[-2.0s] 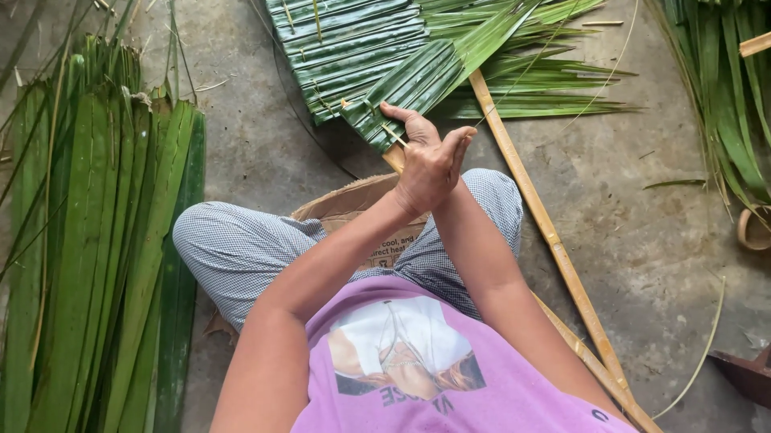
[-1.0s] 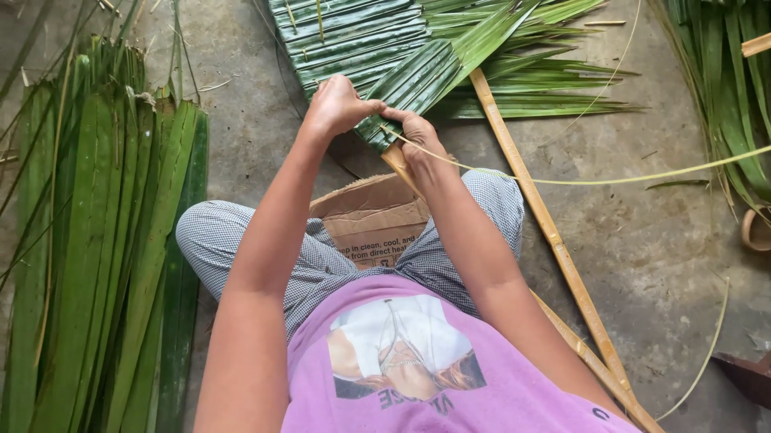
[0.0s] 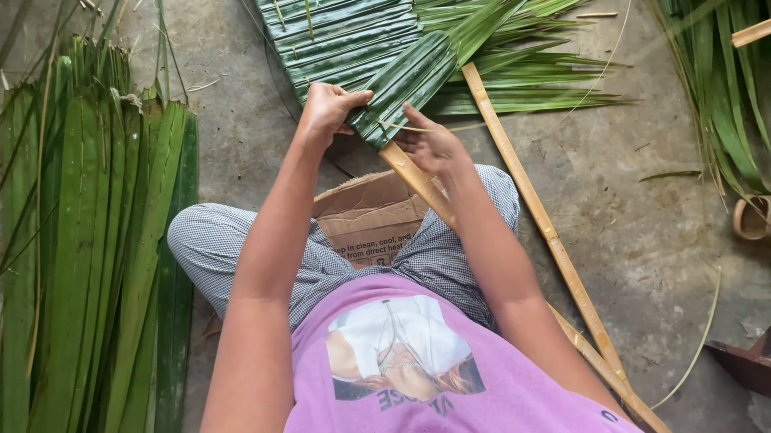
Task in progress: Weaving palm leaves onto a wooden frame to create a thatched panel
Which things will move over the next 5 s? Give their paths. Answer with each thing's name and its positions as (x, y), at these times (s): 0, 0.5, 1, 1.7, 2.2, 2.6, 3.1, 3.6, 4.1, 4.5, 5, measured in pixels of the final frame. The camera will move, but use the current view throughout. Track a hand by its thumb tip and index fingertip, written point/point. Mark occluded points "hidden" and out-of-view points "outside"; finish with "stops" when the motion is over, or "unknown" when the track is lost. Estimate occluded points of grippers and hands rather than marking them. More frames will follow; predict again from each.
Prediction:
bamboo slat with folded palm leaves: (410, 174) (413, 176) (385, 109) (367, 102) (366, 84) stops
long green palm leaf: hidden hidden hidden hidden hidden (82, 225) (76, 243) (136, 200) (279, 202) (296, 211) (292, 215)
thin pale stitching strip: (424, 130) (394, 51) (394, 51) (394, 51) hidden hidden hidden hidden hidden hidden hidden
left hand: (368, 93)/(357, 108) (366, 115)/(364, 124) (332, 42)/(338, 52) (315, 28)/(327, 41) (178, 133)/(175, 126) (105, 217)/(78, 210) (69, 213)/(78, 214) (123, 191)/(131, 182) (255, 175)/(263, 175) (150, 196)/(117, 202) (121, 207)/(119, 206)
right hand: (407, 109)/(393, 123) (548, 275)/(542, 280) (535, 283)/(529, 282) (519, 267)/(517, 262) (545, 218)/(552, 209) (508, 186)/(509, 178) (443, 193)/(442, 187) (316, 222)/(304, 210) (329, 175)/(320, 178) (361, 177)/(344, 167) (363, 179)/(347, 170)

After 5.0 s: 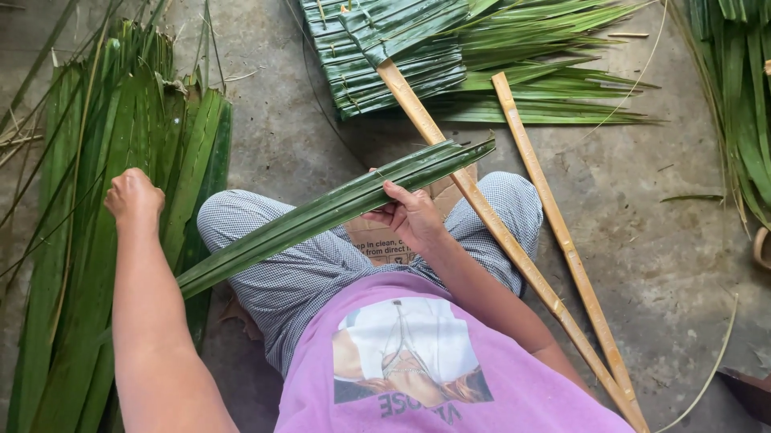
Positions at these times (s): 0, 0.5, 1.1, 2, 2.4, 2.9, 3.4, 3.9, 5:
bamboo slat with folded palm leaves: (405, 95) (405, 95) (405, 95) (405, 95) (405, 95) (405, 95) (405, 95) (405, 95) (437, 149)
long green palm leaf: (316, 215) (312, 211) (316, 208) (358, 160) (373, 152) (382, 153) (385, 152) (389, 151) (329, 145)
long green palm leaf: (127, 198) (132, 134) (197, 149) (347, 129) (349, 133) (349, 134) (348, 137) (348, 138) (322, 131)
left hand: (147, 193)/(146, 191) (110, 134)/(113, 107) (184, 142)/(212, 124) (395, 104)/(416, 86) (393, 109)/(413, 94) (399, 111)/(417, 97) (399, 113)/(417, 100) (403, 112)/(418, 100) (394, 136)/(384, 89)
right hand: (388, 185)/(373, 175) (390, 181)/(374, 170) (393, 181)/(380, 171) (427, 138)/(413, 135) (428, 137)/(416, 133) (426, 137)/(414, 135) (428, 135)/(417, 134) (432, 132)/(421, 134) (436, 80)/(430, 82)

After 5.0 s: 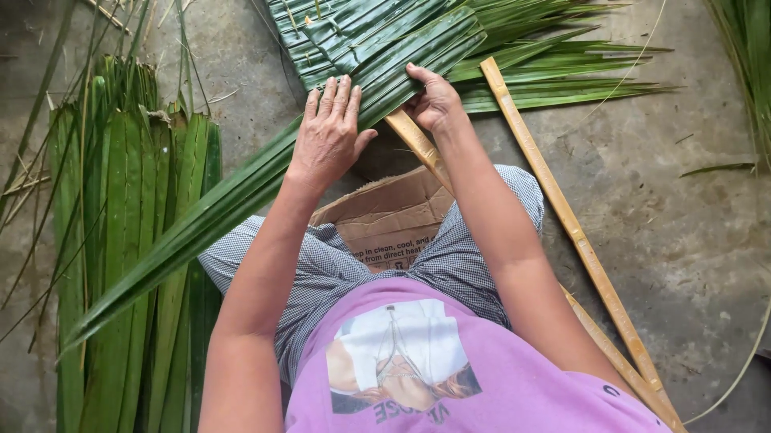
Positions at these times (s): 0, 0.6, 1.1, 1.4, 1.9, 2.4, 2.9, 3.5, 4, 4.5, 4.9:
bamboo slat with folded palm leaves: (417, 140) (415, 140) (415, 142) (417, 143) (414, 143) (413, 146) (410, 149) (403, 149) (399, 163) stops
long green palm leaf: (311, 150) (313, 151) (307, 159) (301, 168) (297, 173) (305, 167) (377, 105) (377, 103) (387, 108) stops
long green palm leaf: (301, 138) (306, 136) (296, 146) (293, 151) (289, 155) (299, 149) (368, 86) (364, 83) (375, 90) stops
left hand: (372, 132)/(354, 87) (370, 131)/(352, 90) (378, 128)/(354, 88) (359, 118)/(351, 94) (341, 113)/(343, 110) (330, 126)/(333, 128) (366, 88)/(345, 117) (354, 93)/(349, 116) (342, 105)/(343, 111) (344, 113)/(343, 113) (342, 111)/(340, 106)
right hand: (411, 67)/(406, 70) (407, 65)/(401, 70) (393, 68)/(390, 75) (391, 71)/(391, 76) (391, 71)/(392, 76) (390, 71)/(391, 76) (384, 74)/(385, 79) (375, 82)/(374, 83) (397, 78)/(376, 89) (406, 66)/(399, 77) (400, 66)/(396, 76)

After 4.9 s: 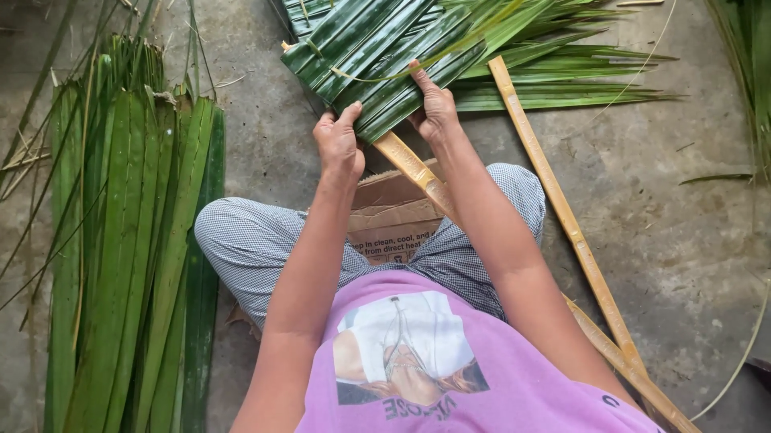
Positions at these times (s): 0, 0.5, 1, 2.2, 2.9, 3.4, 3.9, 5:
left hand: (354, 107)/(351, 102) (358, 108)/(355, 104) (308, 81)/(311, 79) (293, 41)/(303, 38) (295, 43)/(305, 41) (298, 43)/(307, 41) (299, 43)/(307, 39) (345, 90)/(347, 112)
right hand: (414, 65)/(409, 75) (411, 54)/(404, 70) (411, 65)/(408, 73) (414, 57)/(412, 65) (414, 48)/(410, 58) (413, 49)/(410, 59) (414, 47)/(410, 57) (407, 40)/(402, 56)

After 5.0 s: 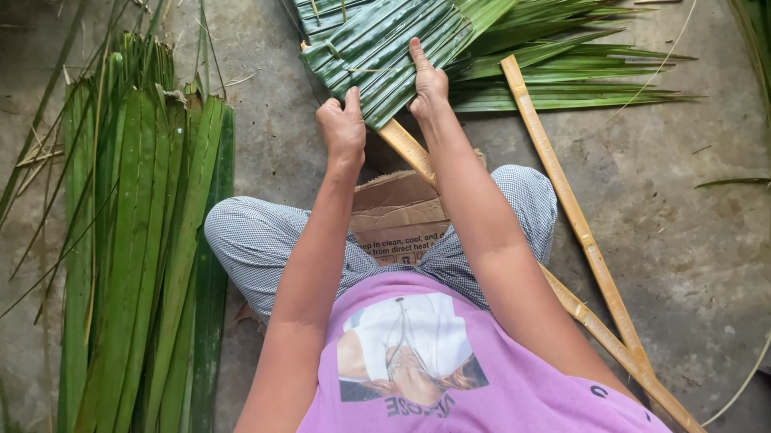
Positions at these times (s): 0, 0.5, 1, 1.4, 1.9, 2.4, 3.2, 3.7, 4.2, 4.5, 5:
long green palm leaf: (399, 93) (387, 105) (405, 94) (409, 89) (412, 87) (400, 108) (399, 115) (398, 114) (396, 116) (396, 112) (396, 110)
long green palm leaf: (389, 76) (393, 72) (394, 74) (400, 68) (403, 70) (407, 75) (411, 75) (412, 74) (411, 76) (410, 70) (407, 68)
thin pale stitching strip: (392, 69) (392, 69) (392, 69) (576, 21) outside (563, 204) (580, 186) (577, 170) (571, 184) (547, 259) (558, 238)
left hand: (353, 91)/(355, 113) (353, 89)/(353, 114) (306, 39)/(311, 36) (343, 21)/(341, 15) outside (354, 87)/(360, 87) (359, 85)/(365, 87) (365, 88)/(368, 90) (364, 90)/(367, 90) (372, 83)/(369, 85) (370, 84)/(362, 91)
right hand: (415, 41)/(410, 56) (379, 80)/(380, 83) (383, 89)/(380, 88) (386, 89)/(383, 85) (386, 94)/(383, 90) (386, 95)/(382, 91) (389, 97)/(385, 91) (390, 96)/(388, 92) (389, 93)/(386, 94) (391, 90)/(392, 88) (392, 89)/(394, 86)

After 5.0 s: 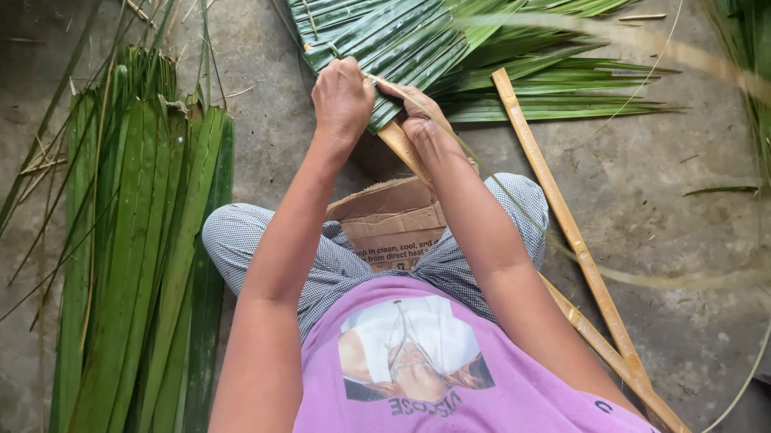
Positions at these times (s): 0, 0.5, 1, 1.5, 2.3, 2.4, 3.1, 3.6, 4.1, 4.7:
bamboo slat with folded palm leaves: (407, 155) (413, 147) (424, 142) (422, 143) (422, 141) (422, 142) (421, 144) (422, 145) (424, 146) (397, 127)
long green palm leaf: (388, 107) (392, 99) (403, 94) (400, 93) (401, 93) (400, 94) (399, 97) (401, 99) (402, 100) (391, 104)
thin pale stitching strip: (542, 231) (552, 128) (567, 163) (561, 92) (567, 102) (570, 123) (565, 105) (567, 97) (571, 125) (562, 80)
left hand: (363, 81)/(355, 87) (335, 92)/(337, 88) (367, 120)/(365, 107) (374, 138)/(381, 126) (381, 116)/(378, 109) (381, 117)/(378, 109) (383, 116)/(383, 104) (381, 115)/(386, 104) (368, 113)/(370, 112) (442, 79)/(442, 86)
right hand: (384, 86)/(386, 84) (387, 76)/(385, 73) (395, 70)/(393, 68) (391, 71)/(392, 76) (388, 68)/(394, 75) (389, 67)/(393, 75) (387, 72)/(391, 84) (389, 73)/(395, 85) (394, 71)/(399, 83) (394, 66)/(399, 80)

